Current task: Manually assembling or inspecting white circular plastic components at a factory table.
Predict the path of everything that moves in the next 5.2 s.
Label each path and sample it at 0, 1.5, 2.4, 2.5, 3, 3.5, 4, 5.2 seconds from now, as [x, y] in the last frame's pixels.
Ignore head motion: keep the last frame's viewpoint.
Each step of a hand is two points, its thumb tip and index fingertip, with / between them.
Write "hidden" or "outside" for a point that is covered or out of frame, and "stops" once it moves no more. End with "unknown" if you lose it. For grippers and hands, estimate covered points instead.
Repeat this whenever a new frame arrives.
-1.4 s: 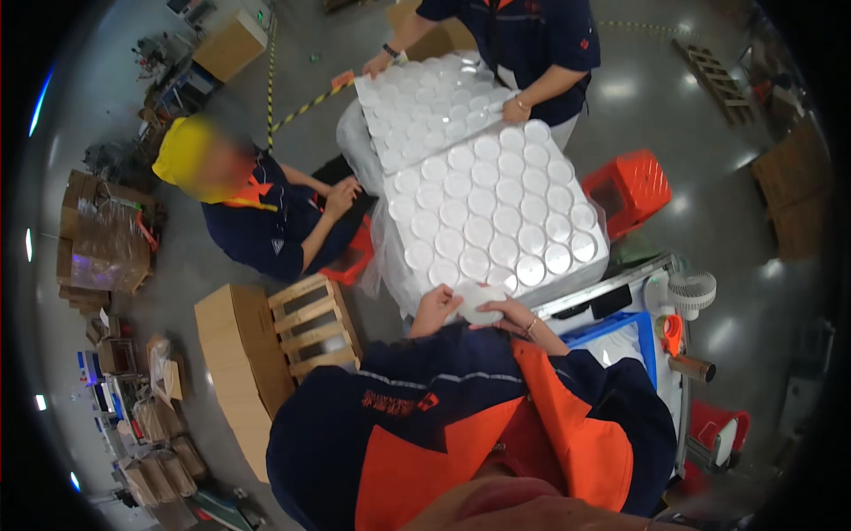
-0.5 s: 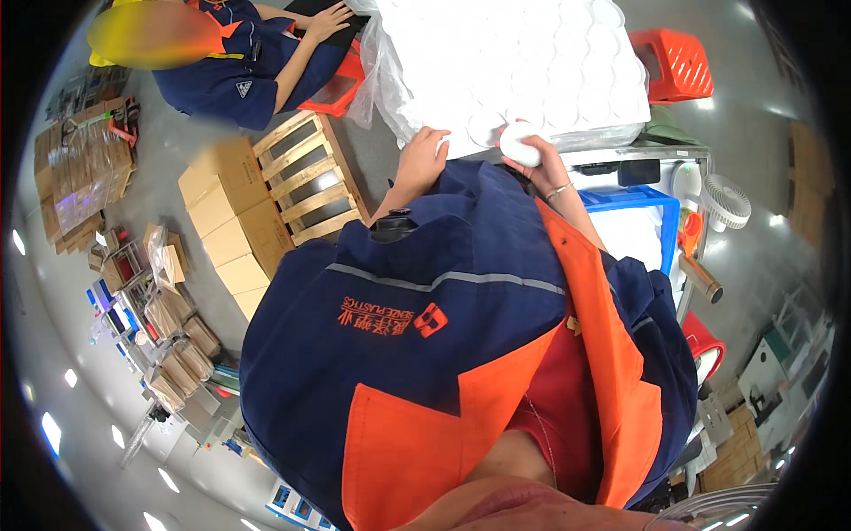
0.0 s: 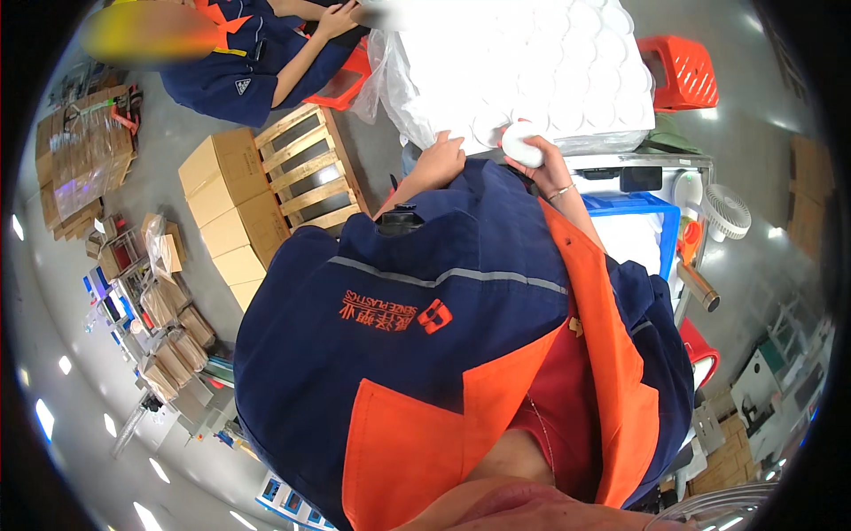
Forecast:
white round liner disc: hidden [472, 124] [484, 128] [486, 129] [492, 135] hidden hidden hidden
left hand: [460, 153]/[462, 139] [456, 117]/[450, 120] [477, 119]/[471, 98] [478, 121]/[476, 99] [485, 132]/[472, 116] [513, 143]/[506, 131] [503, 135]/[498, 132] [511, 142]/[512, 138]
right hand: [528, 137]/[517, 126] [526, 151]/[517, 130] [535, 146]/[526, 129] [535, 146]/[527, 128] [540, 153]/[531, 137] [526, 147]/[515, 135] [520, 154]/[520, 136] [522, 141]/[526, 116]

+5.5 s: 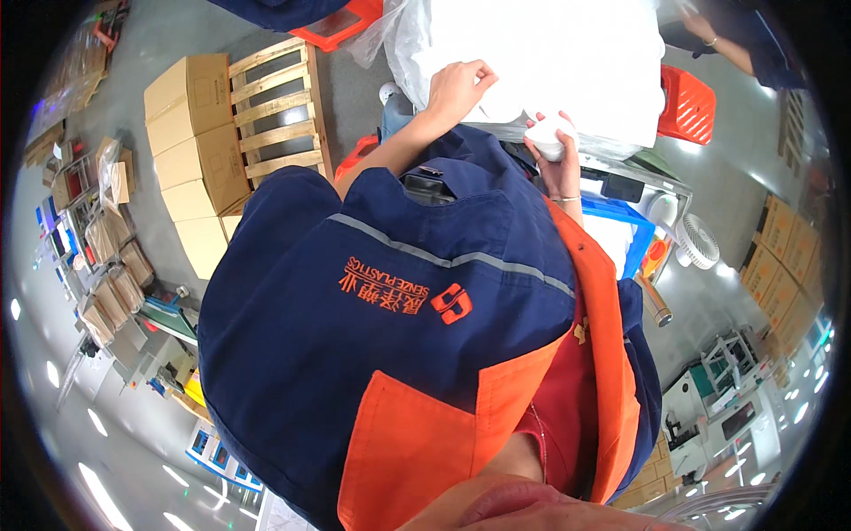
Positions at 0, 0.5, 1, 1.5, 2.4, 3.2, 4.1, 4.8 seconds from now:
stack of white round liner discs: [549, 137] [549, 140] [548, 138] [547, 135] [549, 135] [547, 138] [542, 131] [524, 121]
left hand: [494, 76]/[490, 74] [501, 123]/[502, 110] [500, 139]/[498, 128] [506, 135]/[507, 120] [513, 130]/[506, 115] [491, 135]/[501, 123] [466, 116]/[462, 100] [511, 118]/[505, 97]
right hand: [561, 131]/[559, 111] [561, 132]/[559, 114] [560, 130]/[557, 113] [558, 126]/[555, 110] [563, 128]/[560, 113] [558, 129]/[554, 117] [553, 120]/[547, 108] [536, 120]/[528, 96]

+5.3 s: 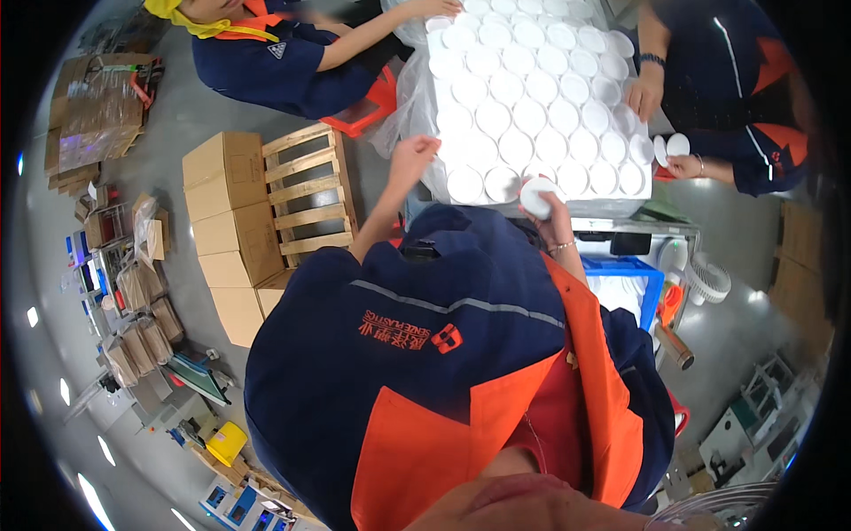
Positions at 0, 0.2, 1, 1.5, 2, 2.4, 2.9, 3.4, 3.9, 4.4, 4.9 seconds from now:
stack of white round liner discs: [540, 196] [553, 203] [566, 212] [560, 213] [560, 212] [566, 213] [555, 208] [554, 206] [550, 205] stops
white round liner disc: [455, 149] [441, 138] hidden hidden hidden hidden hidden hidden hidden hidden hidden
left hand: [440, 146]/[440, 147] [425, 135]/[423, 137] [533, 170]/[531, 160] [541, 204]/[543, 185] [540, 211]/[536, 197] [532, 202]/[538, 187] [550, 202]/[547, 187] [515, 141]/[509, 127] [532, 183]/[523, 158] [531, 187]/[521, 169] [547, 189]/[544, 179]
right hand: [543, 192]/[537, 178] [559, 195]/[555, 182] [569, 208]/[571, 193] [563, 209]/[564, 195] [558, 208]/[558, 193] [568, 209]/[571, 195] [559, 205]/[558, 186] [554, 201]/[553, 183] [553, 200]/[552, 183] [553, 193]/[550, 176] [553, 192]/[549, 180]

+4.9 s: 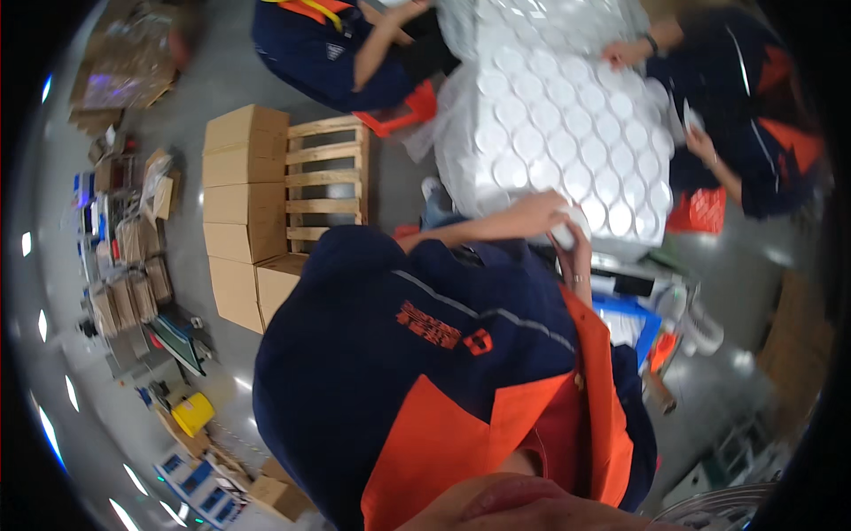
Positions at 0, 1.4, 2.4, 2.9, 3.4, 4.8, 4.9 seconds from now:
stack of white round liner discs: [568, 227] [566, 227] [501, 231] [507, 213] [489, 215] [513, 216] [521, 217]
white round liner disc: hidden hidden hidden hidden [488, 201] [497, 127] [498, 122]
left hand: [565, 217]/[564, 208] [520, 163]/[526, 143] [528, 167]/[547, 165] [514, 199]/[518, 187] [486, 188]/[487, 187] [488, 131]/[487, 122] [489, 135]/[488, 123]
right hand: [570, 221]/[568, 209] [573, 223]/[571, 208] [512, 228]/[517, 217] [520, 204]/[518, 197] [496, 207]/[492, 205] [520, 208]/[517, 201] [517, 211]/[518, 200]

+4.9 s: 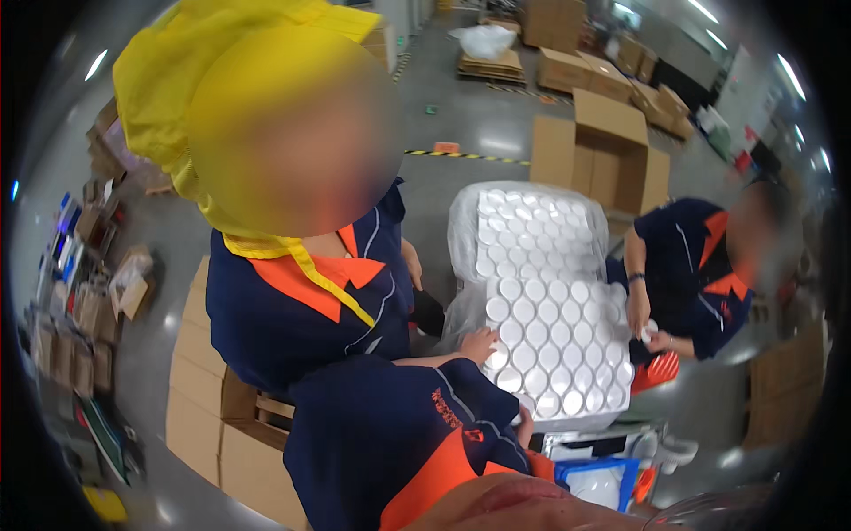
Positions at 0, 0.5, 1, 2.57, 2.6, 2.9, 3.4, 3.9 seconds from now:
white round liner disc: hidden hidden hidden [517, 400] [516, 399] [511, 340] [509, 329] [514, 325]
left hand: [495, 348]/[495, 338] [503, 359]/[505, 350] [499, 383]/[498, 359] [521, 387]/[516, 383] [519, 385]/[513, 382] [514, 338]/[507, 337] [506, 323]/[501, 317] [513, 342]/[522, 329]
right hand: [519, 408]/[518, 399] [523, 396]/[522, 389] [532, 402]/[532, 392] [525, 402]/[524, 395] [523, 403]/[523, 396] [529, 402]/[531, 390] [532, 404]/[534, 393] [527, 409]/[529, 399]

